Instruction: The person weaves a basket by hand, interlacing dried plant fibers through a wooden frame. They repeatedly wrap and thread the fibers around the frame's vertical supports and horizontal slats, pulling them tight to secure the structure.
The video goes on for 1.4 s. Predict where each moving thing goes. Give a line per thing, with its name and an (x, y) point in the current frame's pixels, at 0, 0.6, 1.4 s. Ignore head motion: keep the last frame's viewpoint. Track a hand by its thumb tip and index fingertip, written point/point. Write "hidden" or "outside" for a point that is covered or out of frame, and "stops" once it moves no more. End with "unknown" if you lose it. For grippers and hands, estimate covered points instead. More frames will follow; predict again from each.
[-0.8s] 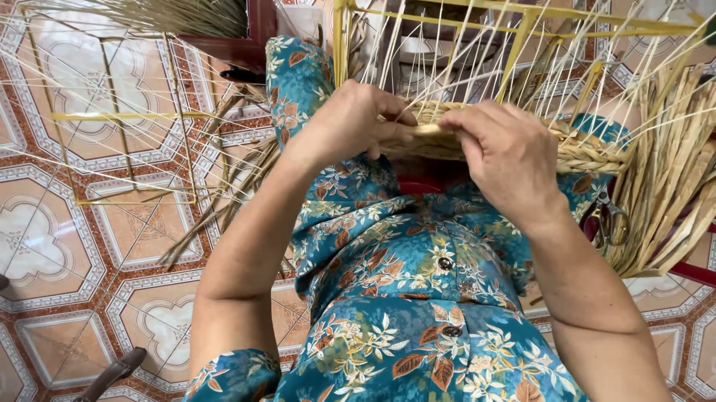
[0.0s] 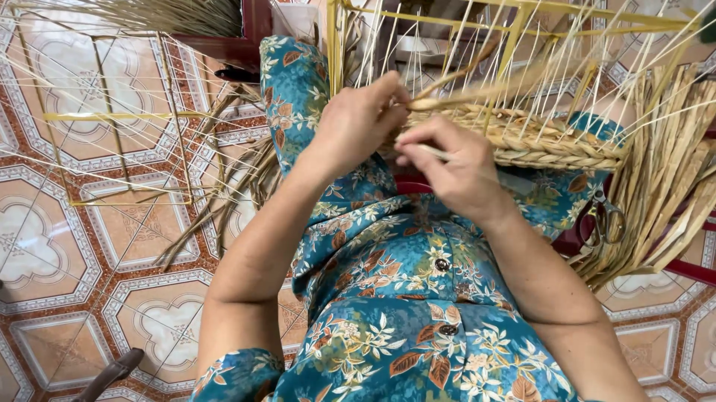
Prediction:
dried plant fiber strand: (447, 156) (449, 180) (466, 167)
dried plant fiber strand: (475, 95) (435, 135) (457, 132)
left hand: (405, 108)/(403, 100) (400, 94)/(401, 99) (428, 134)/(428, 116)
right hand: (418, 138)/(415, 134) (446, 144)/(474, 113) (480, 138)/(478, 125)

